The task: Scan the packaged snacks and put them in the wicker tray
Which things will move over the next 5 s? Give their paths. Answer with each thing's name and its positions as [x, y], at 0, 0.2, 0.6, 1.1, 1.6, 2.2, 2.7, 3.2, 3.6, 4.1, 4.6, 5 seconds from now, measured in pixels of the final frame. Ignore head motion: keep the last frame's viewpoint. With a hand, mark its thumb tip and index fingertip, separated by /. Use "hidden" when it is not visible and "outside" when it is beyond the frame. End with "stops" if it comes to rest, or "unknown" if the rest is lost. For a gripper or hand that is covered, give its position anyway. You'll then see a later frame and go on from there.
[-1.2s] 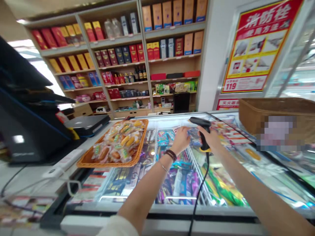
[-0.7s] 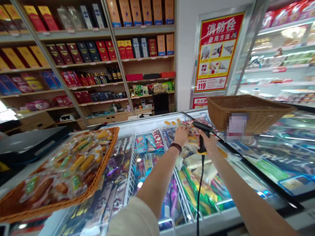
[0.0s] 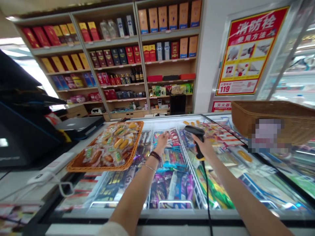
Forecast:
black handheld barcode scanner: [197, 135] [178, 137] [175, 142] [175, 143] [174, 143] [174, 144] [174, 143] [155, 127] [159, 129] [227, 128] [216, 132] [209, 134]
small clear-wrapped reddish snack: [166, 134] [160, 137] [158, 137] [159, 138] [159, 138] [159, 138] [157, 137] [122, 119] [108, 124] hidden hidden hidden
clear-wrapped snack with green label: hidden hidden hidden hidden hidden hidden hidden hidden hidden [194, 127] [213, 138] [177, 133]
left hand: [170, 133]/[170, 135] [160, 133]/[160, 135] [159, 133]/[159, 134] [158, 133]/[159, 134] [158, 133]/[159, 134] [159, 132]/[159, 133] [159, 132]/[159, 134] [125, 119]/[123, 118] [110, 123]/[113, 123] [192, 130]/[194, 126] [217, 151]/[216, 142] [179, 136]/[180, 133]
right hand: [191, 135]/[196, 141] [173, 140]/[179, 145] [172, 147]/[178, 153] [172, 148]/[179, 155] [172, 148]/[179, 155] [172, 149]/[179, 155] [172, 148]/[178, 153] [148, 130]/[155, 136] [153, 131]/[160, 137] [220, 125]/[222, 131] unknown

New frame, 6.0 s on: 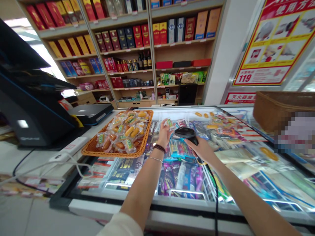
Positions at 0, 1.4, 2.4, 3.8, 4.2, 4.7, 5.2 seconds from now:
black handheld barcode scanner: [188, 134] hidden [253, 130] [191, 133] stops
clear-wrapped snack with green label: [169, 125] [149, 112] hidden hidden hidden hidden hidden
small orange snack packet: hidden hidden [215, 117] [168, 122] stops
left hand: [171, 124]/[167, 119] [152, 117]/[155, 111] [217, 131]/[220, 130] [173, 122]/[173, 124] stops

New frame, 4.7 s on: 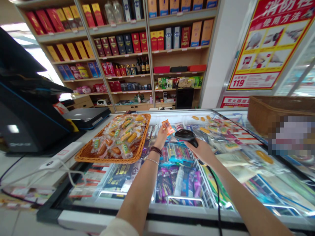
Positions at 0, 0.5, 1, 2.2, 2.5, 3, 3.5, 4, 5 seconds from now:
black handheld barcode scanner: [187, 136] [187, 136] [187, 136] [186, 137] [186, 137] [186, 137] [184, 132] [152, 116] [267, 142]
small orange snack packet: [167, 127] [168, 127] [168, 127] [168, 126] [168, 127] [168, 127] [168, 124] [118, 114] hidden
left hand: [170, 127]/[169, 126] [171, 127]/[169, 126] [171, 128]/[170, 126] [171, 127]/[170, 127] [172, 127]/[170, 126] [171, 127]/[170, 126] [170, 122]/[169, 126] [122, 117]/[123, 115] unknown
right hand: [184, 142]/[191, 147] [185, 142]/[191, 148] [185, 142]/[191, 148] [185, 142]/[191, 148] [185, 142]/[191, 148] [185, 143]/[190, 148] [178, 131]/[183, 139] [146, 115]/[150, 120] [260, 138]/[262, 148]

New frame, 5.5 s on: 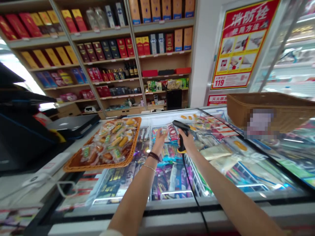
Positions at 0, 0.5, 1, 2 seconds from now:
black handheld barcode scanner: [182, 130] [174, 134] [173, 134] [174, 131]
left hand: [169, 132]/[165, 128] [162, 132]/[159, 128] [162, 134]/[160, 128] [162, 131]/[161, 130]
right hand: [178, 128]/[181, 136] [170, 136]/[175, 143] [169, 137]/[174, 144] [168, 130]/[173, 137]

